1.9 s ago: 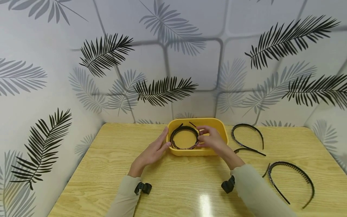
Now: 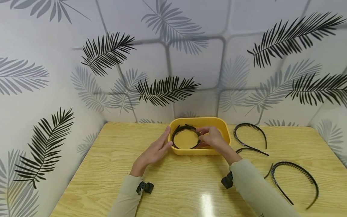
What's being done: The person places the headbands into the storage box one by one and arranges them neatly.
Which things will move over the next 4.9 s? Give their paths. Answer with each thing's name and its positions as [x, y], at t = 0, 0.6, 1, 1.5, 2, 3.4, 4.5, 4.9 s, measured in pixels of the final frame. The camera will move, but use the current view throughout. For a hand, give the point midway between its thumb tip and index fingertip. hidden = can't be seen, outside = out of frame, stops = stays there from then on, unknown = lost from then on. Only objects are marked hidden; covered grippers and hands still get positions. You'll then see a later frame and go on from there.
right hand: [197, 133] [197, 133] [198, 132] [208, 129] [224, 133] [278, 140] [290, 153] [288, 158]

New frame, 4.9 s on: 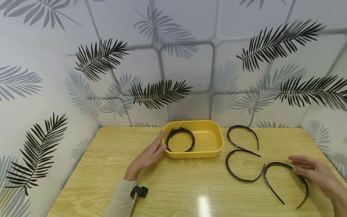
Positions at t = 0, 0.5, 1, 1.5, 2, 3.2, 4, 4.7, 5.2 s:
black toothed headband: [286, 181] [286, 181] [286, 182] [284, 179] [287, 178] [270, 160] [251, 151] [235, 144] [223, 141]
right hand: [279, 158] [281, 164] [282, 164] [284, 165] [290, 166] [275, 150] [258, 141] [243, 136] [232, 133]

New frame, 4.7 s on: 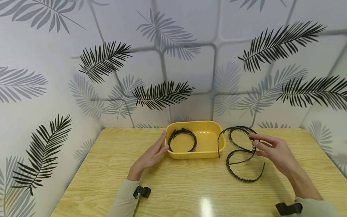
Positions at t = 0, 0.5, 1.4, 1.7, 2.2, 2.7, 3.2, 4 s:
black toothed headband: [237, 144] [225, 141] [206, 134] [200, 133] [190, 133] [186, 136] [183, 138] [182, 139]
right hand: [245, 137] [234, 134] [218, 127] [212, 125] [202, 126] [198, 128] [194, 130] [192, 131]

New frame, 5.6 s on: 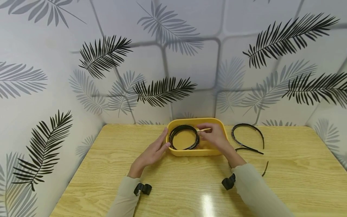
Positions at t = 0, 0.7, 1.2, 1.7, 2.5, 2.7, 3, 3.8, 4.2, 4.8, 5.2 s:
right hand: [197, 128] [206, 130] [220, 133] [237, 134] [253, 130] [255, 130] [256, 130] [252, 132] stops

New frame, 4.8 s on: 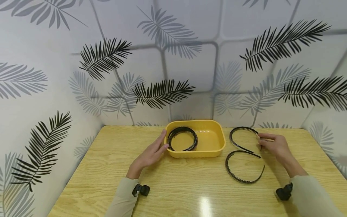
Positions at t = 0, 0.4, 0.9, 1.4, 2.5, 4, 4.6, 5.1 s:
black toothed headband: [246, 140] [246, 141] [246, 141] [246, 139] [223, 131] [192, 132] [186, 135] [182, 135]
right hand: [252, 135] [252, 135] [252, 135] [253, 133] [233, 126] [204, 126] [197, 127] [193, 128]

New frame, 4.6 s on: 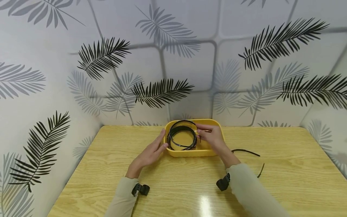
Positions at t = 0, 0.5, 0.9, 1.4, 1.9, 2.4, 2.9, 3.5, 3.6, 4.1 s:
right hand: [196, 127] [192, 127] [192, 128] [192, 128] [193, 130] [193, 131] [197, 129] [207, 130] [209, 131] [226, 139]

